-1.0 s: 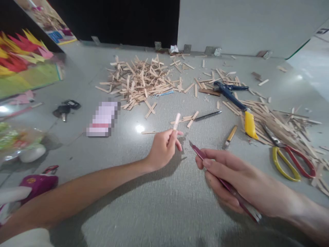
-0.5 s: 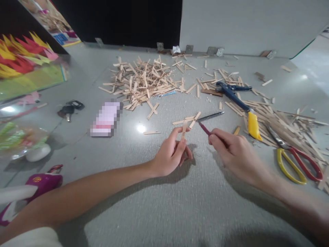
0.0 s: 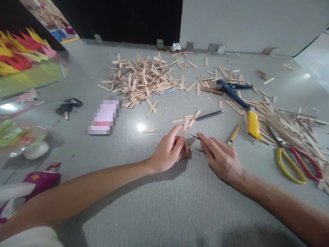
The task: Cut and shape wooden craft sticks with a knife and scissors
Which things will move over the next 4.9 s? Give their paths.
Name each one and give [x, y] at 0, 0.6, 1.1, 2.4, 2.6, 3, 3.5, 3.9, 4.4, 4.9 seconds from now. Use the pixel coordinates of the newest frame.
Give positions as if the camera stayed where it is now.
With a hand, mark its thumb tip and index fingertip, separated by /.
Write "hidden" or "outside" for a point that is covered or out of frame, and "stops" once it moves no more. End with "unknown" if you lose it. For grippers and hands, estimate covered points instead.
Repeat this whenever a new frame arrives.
maroon craft knife: [204, 142] [200, 141] [198, 145] [206, 160] [205, 161] [205, 161] [205, 160] [205, 162] [214, 165] [242, 168]
wooden craft stick: [184, 134] [186, 133] [186, 135] [185, 137] [185, 137] [186, 138] [186, 138] [186, 138] [187, 139] [191, 123]
left hand: [187, 135]/[193, 130] [187, 139]/[193, 133] [187, 144]/[190, 137] [190, 144]/[188, 135] [190, 145]/[188, 134] [191, 146]/[189, 135] [189, 146]/[190, 133] [190, 144]/[190, 132] [189, 145]/[192, 132] [181, 127]/[196, 123]
right hand: [203, 143]/[195, 136] [205, 145]/[194, 131] [203, 148]/[188, 141] [202, 156]/[195, 146] [199, 158]/[192, 149] [200, 158]/[192, 150] [202, 157]/[192, 149] [200, 157]/[189, 151] [204, 158]/[191, 150] [228, 163]/[209, 153]

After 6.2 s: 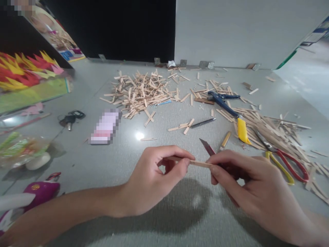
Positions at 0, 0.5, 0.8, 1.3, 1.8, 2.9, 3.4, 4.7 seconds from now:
maroon craft knife: [218, 163] [216, 167] [232, 159] [216, 164] [209, 164] [217, 138] [211, 141] [193, 157]
wooden craft stick: [194, 163] [195, 172] [199, 162] [193, 149] [193, 149] [185, 141] [182, 146] [178, 158]
left hand: [191, 161]/[196, 165] [192, 171]/[197, 183] [192, 165]/[198, 181] [188, 154]/[192, 170] [187, 151]/[188, 170] [185, 150]/[190, 159] [192, 152]/[186, 154] [187, 152]/[178, 155]
right hand: [208, 164]/[205, 175] [207, 168]/[205, 182] [223, 155]/[219, 147] [208, 163]/[207, 175] [202, 160]/[202, 170] [214, 136]/[213, 145] [209, 139]/[202, 142] [190, 156]/[186, 153]

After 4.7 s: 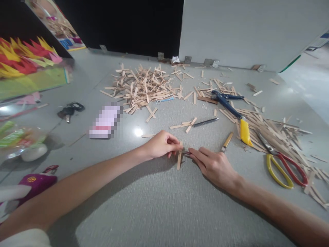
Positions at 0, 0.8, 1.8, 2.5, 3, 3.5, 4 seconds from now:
maroon craft knife: [194, 156] [192, 156] [190, 160] [226, 159] [259, 178] [261, 178] [257, 176]
wooden craft stick: [179, 156] [179, 158] [180, 154] [190, 143] [208, 139] [210, 143] [211, 143]
left hand: [189, 150]/[179, 154] [186, 151]/[180, 155] [187, 147]/[176, 151] [199, 120]/[191, 143] unknown
right hand: [192, 155]/[187, 152] [189, 159]/[184, 152] [189, 161]/[183, 153] [192, 163]/[194, 173] [201, 173]/[207, 189] [202, 175]/[206, 188] [203, 172]/[205, 187]

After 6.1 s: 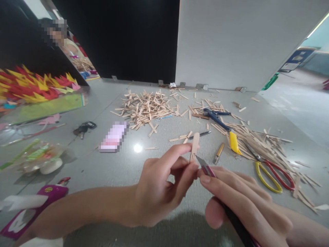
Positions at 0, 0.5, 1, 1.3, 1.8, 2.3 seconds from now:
maroon craft knife: hidden hidden [232, 209] [228, 208] [226, 206] [259, 196]
left hand: [197, 165]/[197, 156] [196, 165]/[199, 155] [189, 167]/[196, 152] [189, 166]/[199, 151] [192, 164]/[198, 149] [199, 169]/[205, 137]

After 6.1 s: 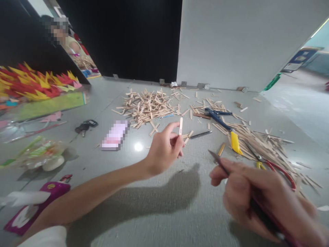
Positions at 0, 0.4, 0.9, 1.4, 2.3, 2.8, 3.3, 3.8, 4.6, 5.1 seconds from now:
maroon craft knife: [231, 188] [222, 169] [208, 175] [207, 177] [206, 177] [206, 177] [210, 169] [206, 169] [213, 168] [208, 167]
wooden craft stick: [180, 131] [183, 146] [185, 156] [185, 156] [187, 156] [186, 155] [185, 150] [186, 153] [184, 149] [183, 153]
left hand: [187, 139]/[186, 128] [192, 150]/[185, 146] [194, 159]/[191, 156] [194, 160]/[190, 157] [195, 159]/[189, 158] [195, 156]/[189, 160] [193, 154]/[184, 154] [193, 155]/[187, 155] [186, 149]/[186, 154] [185, 150]/[185, 160]

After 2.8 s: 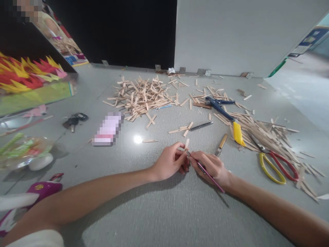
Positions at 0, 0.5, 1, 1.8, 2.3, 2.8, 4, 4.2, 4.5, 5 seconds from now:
maroon craft knife: [207, 172] [211, 164] [207, 163] [214, 163] [209, 162] [218, 159] [210, 162] [209, 162] [207, 160] [204, 167]
wooden craft stick: [186, 149] [184, 143] [185, 146] [183, 143] [182, 146] [188, 149] [187, 150] stops
left hand: [195, 151]/[188, 154] [192, 148]/[183, 148] [193, 149]/[186, 149] [186, 143]/[185, 148] [184, 143]/[184, 154] [184, 147]/[186, 157] [183, 149]/[179, 160] stops
right hand: [192, 159]/[188, 161] [196, 150]/[193, 150] [195, 149]/[192, 146] [199, 150]/[194, 145] [193, 159]/[190, 151] [198, 158]/[195, 156] [193, 158]/[189, 157] [192, 157]/[188, 157] [191, 158]/[187, 157] [190, 163]/[187, 162]

